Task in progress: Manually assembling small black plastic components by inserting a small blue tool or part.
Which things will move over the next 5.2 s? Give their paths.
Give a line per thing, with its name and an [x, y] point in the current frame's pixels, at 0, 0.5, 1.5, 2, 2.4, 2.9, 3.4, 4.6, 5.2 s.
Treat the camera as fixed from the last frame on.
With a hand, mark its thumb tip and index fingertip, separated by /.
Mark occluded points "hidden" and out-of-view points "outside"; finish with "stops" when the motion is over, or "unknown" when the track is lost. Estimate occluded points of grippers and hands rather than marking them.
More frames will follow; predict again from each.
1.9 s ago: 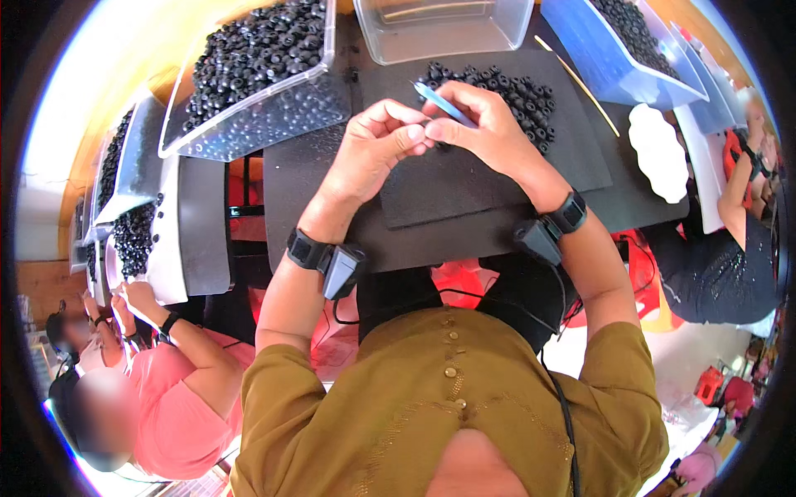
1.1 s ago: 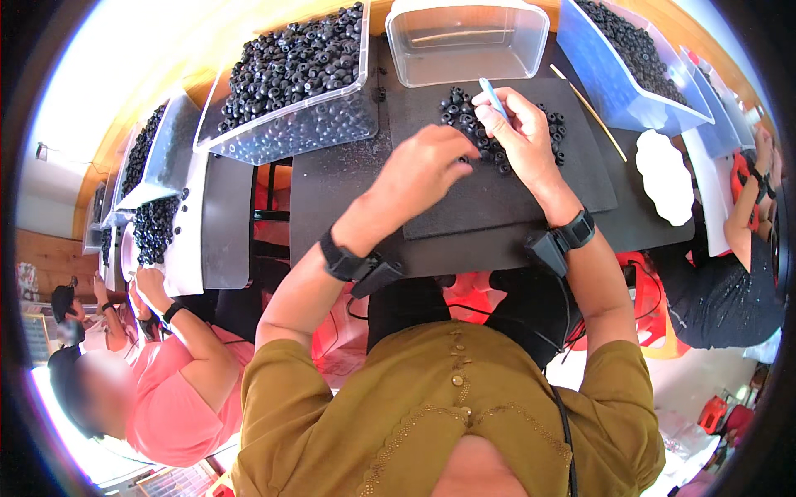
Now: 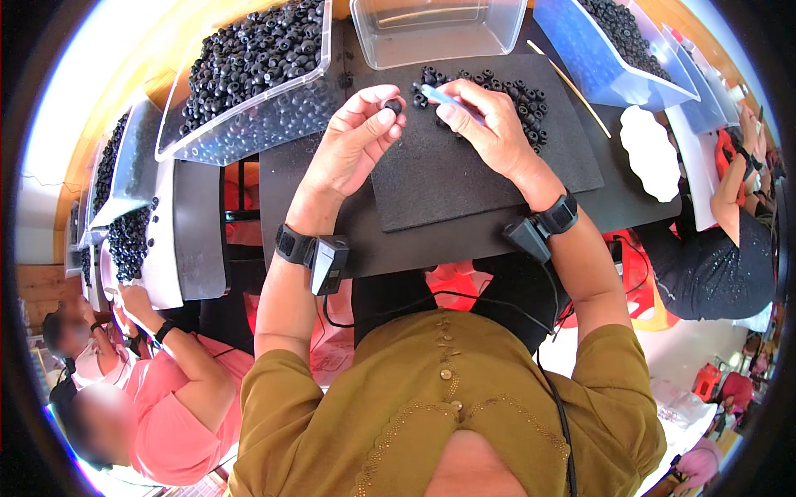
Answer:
light blue craft knife: [449, 103] [431, 118] [470, 65] [440, 111] [453, 93] [488, 71] [487, 73] [434, 113] [429, 118]
small black plastic cap: [393, 107] [393, 107] [429, 153] hidden hidden hidden hidden hidden hidden
left hand: [386, 113]/[395, 92] [381, 113]/[388, 94] [407, 144]/[411, 133] [411, 126]/[414, 118] [250, 50]/[244, 32] [417, 86]/[421, 60] [434, 121]/[446, 105] [377, 111]/[386, 89] [378, 110]/[389, 93]
right hand: [439, 108]/[441, 100] [428, 130]/[433, 116] [461, 80]/[462, 80] [422, 134]/[425, 113] [439, 104]/[442, 95] [467, 74]/[470, 71] [469, 71]/[473, 65] [433, 123]/[435, 113] [428, 129]/[435, 116]

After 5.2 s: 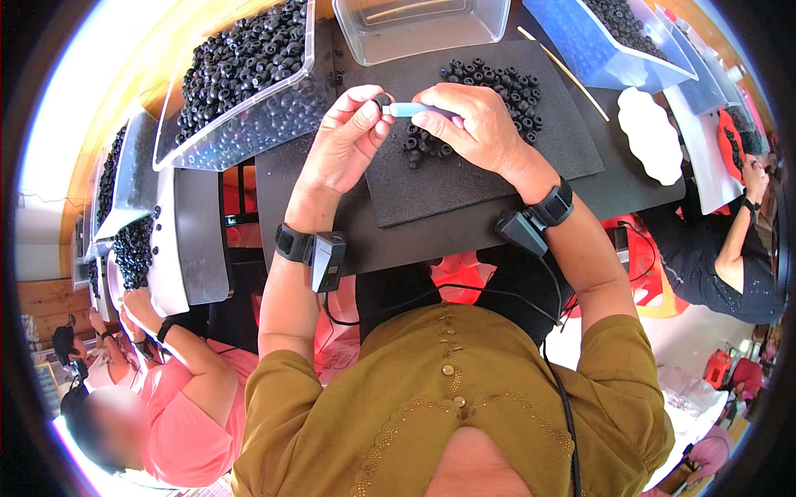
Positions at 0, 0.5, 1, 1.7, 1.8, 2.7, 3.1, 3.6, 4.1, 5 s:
light blue craft knife: [417, 111] [447, 60] [417, 112] [441, 64] [443, 60] [422, 87] [439, 74] [443, 74] [435, 78] [417, 111]
small black plastic cap: [381, 102] [419, 137] [379, 102] [404, 121] [386, 109] [387, 110] hidden hidden hidden hidden
small black plastic cap: hidden hidden hidden hidden hidden hidden hidden hidden [403, 157] [375, 101]
left hand: [365, 106]/[375, 89] [399, 133]/[405, 127] [362, 106]/[371, 92] [388, 123]/[395, 118] [374, 111]/[380, 104] [372, 111]/[379, 103] [259, 81]/[256, 69] [409, 150]/[412, 139] [414, 163]/[411, 144] [364, 110]/[368, 90]
right hand: [416, 122]/[423, 108] [443, 70]/[449, 72] [417, 120]/[423, 108] [439, 75]/[446, 74] [443, 74]/[445, 75] [425, 101]/[436, 95] [440, 84]/[447, 79] [442, 79]/[449, 78] [436, 86]/[446, 83] [417, 121]/[422, 109]

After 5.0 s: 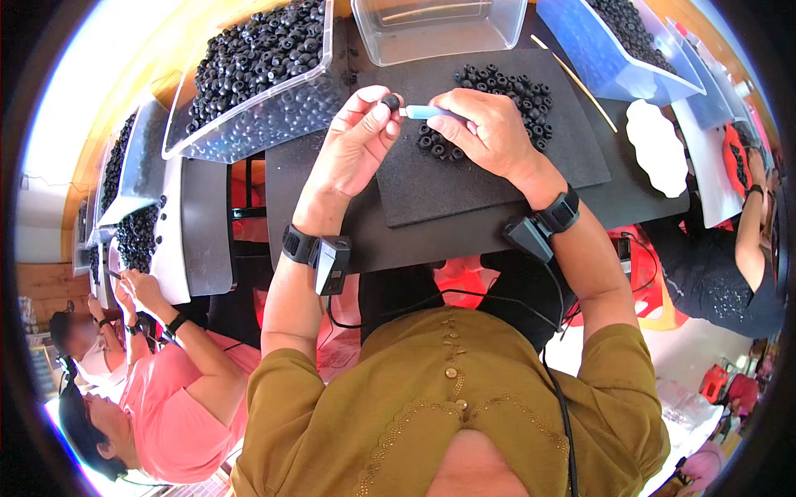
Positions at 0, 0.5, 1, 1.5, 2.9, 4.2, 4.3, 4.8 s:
light blue craft knife: [432, 113] [430, 113] [460, 61] [439, 101] [463, 84] [428, 114] [427, 115] [458, 66]
small black plastic cap: [391, 102] [395, 106] [432, 152] [420, 121] hidden hidden hidden hidden
small black plastic cap: hidden hidden hidden hidden [419, 142] [392, 107] [392, 108] [411, 127]
left hand: [379, 109]/[384, 90] [382, 111]/[386, 100] [408, 140]/[411, 131] [407, 123]/[410, 113] [423, 148]/[425, 133] [378, 111]/[385, 100] [378, 111]/[384, 102] [399, 125]/[403, 120]
right hand: [431, 123]/[437, 112] [430, 125]/[437, 112] [459, 74]/[462, 78] [428, 116]/[431, 113] [447, 91]/[456, 84] [429, 126]/[432, 111] [431, 124]/[430, 108] [458, 77]/[458, 77]

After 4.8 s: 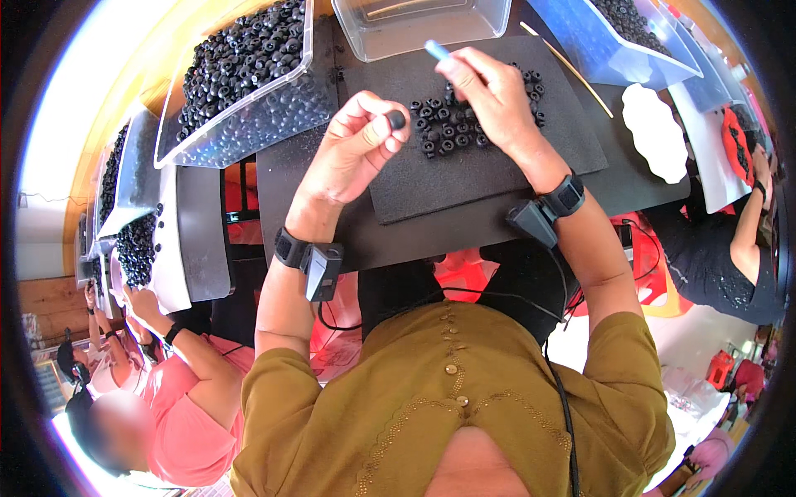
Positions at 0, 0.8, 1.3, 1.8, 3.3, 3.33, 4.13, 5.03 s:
light blue craft knife: [443, 55] [434, 84] [453, 61] [457, 70] [415, 104] [415, 103] [449, 51] [425, 98]
small black plastic cap: hidden hidden hidden [428, 134] [378, 100] [378, 100] [404, 120] [401, 113]
left hand: [383, 118]/[388, 112] [202, 74]/[193, 67] [388, 136]/[393, 123] [427, 142]/[426, 127] [358, 102]/[370, 94] [358, 102]/[369, 95] [394, 128]/[400, 123] [383, 113]/[393, 109]
right hand: [443, 65]/[444, 66] [419, 100]/[425, 96] [438, 73]/[439, 70] [436, 76]/[441, 68] [416, 118]/[422, 104] [416, 117]/[422, 104] [444, 62]/[445, 67] [408, 120]/[407, 109]

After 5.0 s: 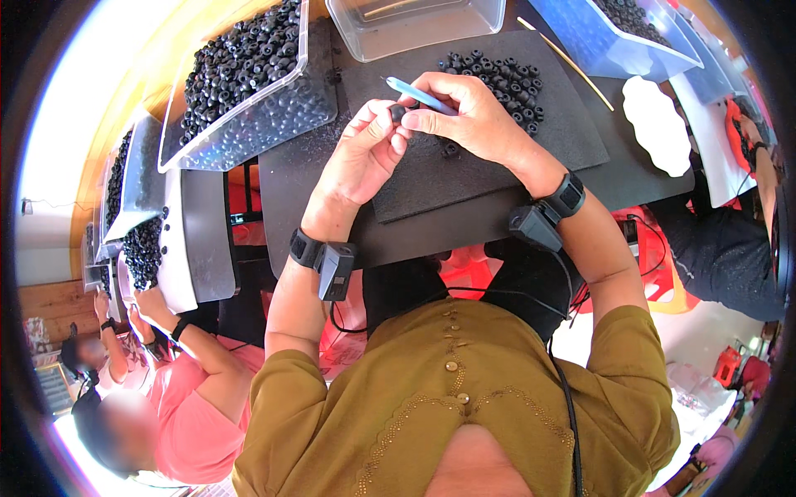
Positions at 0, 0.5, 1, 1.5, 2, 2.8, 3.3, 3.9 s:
light blue craft knife: [422, 97] [428, 89] [433, 86] [416, 97] [410, 105] [410, 87] [413, 89] [429, 77]
small black plastic cap: [398, 113] [390, 109] [417, 122] [377, 100] [372, 101] [380, 112] [368, 100] hidden
left hand: [381, 113]/[391, 109] [373, 112]/[381, 107] [397, 120]/[402, 118] [357, 106]/[369, 89] [359, 109]/[365, 89] [370, 119]/[372, 107] [354, 107]/[357, 95] [268, 77]/[263, 60]
right hand: [405, 120]/[404, 109] [412, 110]/[409, 101] [416, 109]/[418, 116] [417, 104]/[418, 104] [414, 112]/[418, 102] [419, 95]/[427, 92] [417, 94]/[423, 93] [429, 87]/[436, 82]

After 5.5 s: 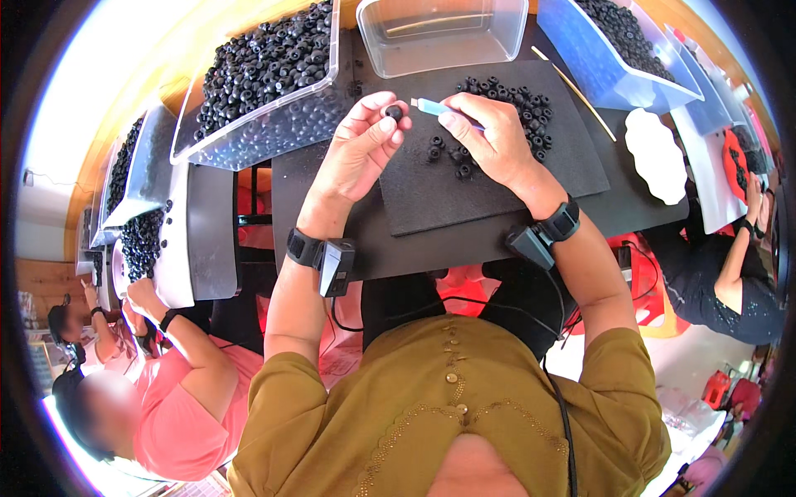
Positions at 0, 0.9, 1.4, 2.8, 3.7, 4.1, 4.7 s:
light blue craft knife: [442, 111] [431, 122] [460, 79] [428, 128] [427, 125] [428, 123] [426, 110]
left hand: [384, 122]/[391, 97] [386, 122]/[393, 107] [389, 125]/[397, 117] [373, 114]/[388, 103] [375, 118]/[388, 104] [377, 117]/[389, 107] [384, 125]/[392, 120]
right hand: [441, 117]/[446, 112] [433, 133]/[439, 123] [463, 89]/[461, 90] [431, 137]/[436, 127] [432, 135]/[441, 127] [433, 133]/[442, 126] [438, 115]/[450, 114]

